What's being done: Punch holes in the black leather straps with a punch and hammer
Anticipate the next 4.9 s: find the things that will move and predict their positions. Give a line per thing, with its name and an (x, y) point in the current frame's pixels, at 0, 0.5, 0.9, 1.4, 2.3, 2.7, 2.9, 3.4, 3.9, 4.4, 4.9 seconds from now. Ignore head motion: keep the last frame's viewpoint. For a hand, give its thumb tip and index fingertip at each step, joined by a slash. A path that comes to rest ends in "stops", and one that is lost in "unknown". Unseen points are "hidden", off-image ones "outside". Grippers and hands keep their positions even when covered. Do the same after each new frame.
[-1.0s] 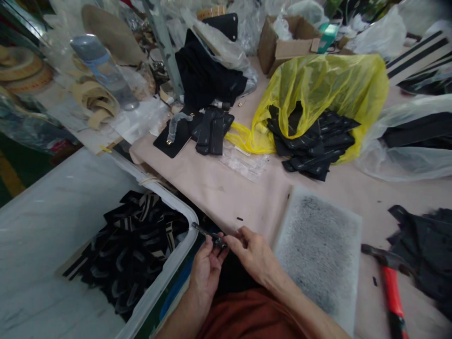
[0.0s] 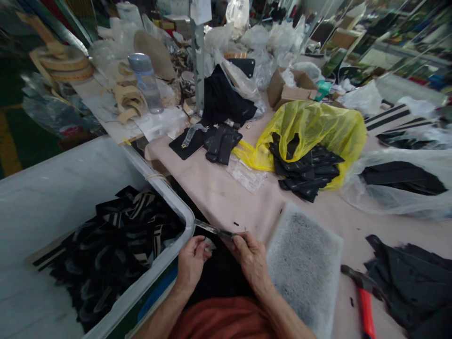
metal hole punch: (215, 231) (218, 231) (219, 235) (220, 241) (215, 241) (227, 232) (229, 230) (229, 241) (233, 246) (229, 244) (226, 241)
thin metal pin: hidden hidden hidden hidden (250, 247) (254, 250) (256, 246) (321, 272) (310, 295) (290, 282) (302, 281)
left hand: (207, 243)/(205, 236) (214, 238)/(216, 236) (209, 235)/(206, 233) (231, 260)/(222, 233) (223, 243)/(222, 236) (223, 231)/(231, 228) (224, 228)/(234, 229) (221, 232)/(229, 240) (227, 235)/(238, 242) (225, 235)/(234, 240) (220, 233)/(227, 236)
right hand: (236, 236)/(233, 245) (240, 242)/(234, 244) (244, 251)/(237, 247) (249, 256)/(243, 248) (244, 250)/(244, 244) (249, 250)/(245, 244) (250, 246)/(247, 244) (332, 271)/(294, 261) (308, 296)/(282, 309) (286, 284)/(265, 289) (305, 283)/(284, 288)

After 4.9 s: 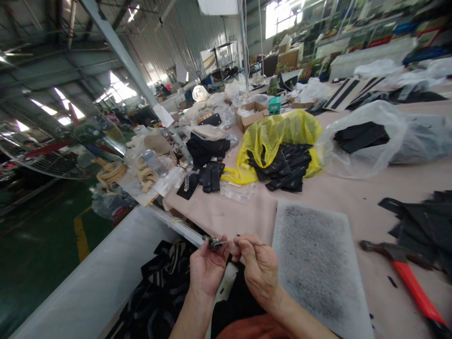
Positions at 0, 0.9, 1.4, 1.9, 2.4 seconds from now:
metal hole punch: (215, 244) (217, 246) (204, 244) (202, 242) (196, 243)
thin metal pin: (242, 243) (233, 245) (231, 244) stops
left hand: (211, 240)/(212, 239) (217, 244)/(218, 242) (203, 239)/(203, 240) (203, 240)/(203, 239) (194, 240)/(196, 241)
right hand: (242, 243)/(232, 251) (246, 236)/(236, 244) (228, 251)/(219, 242) (229, 254)/(223, 253) (228, 242)/(230, 250)

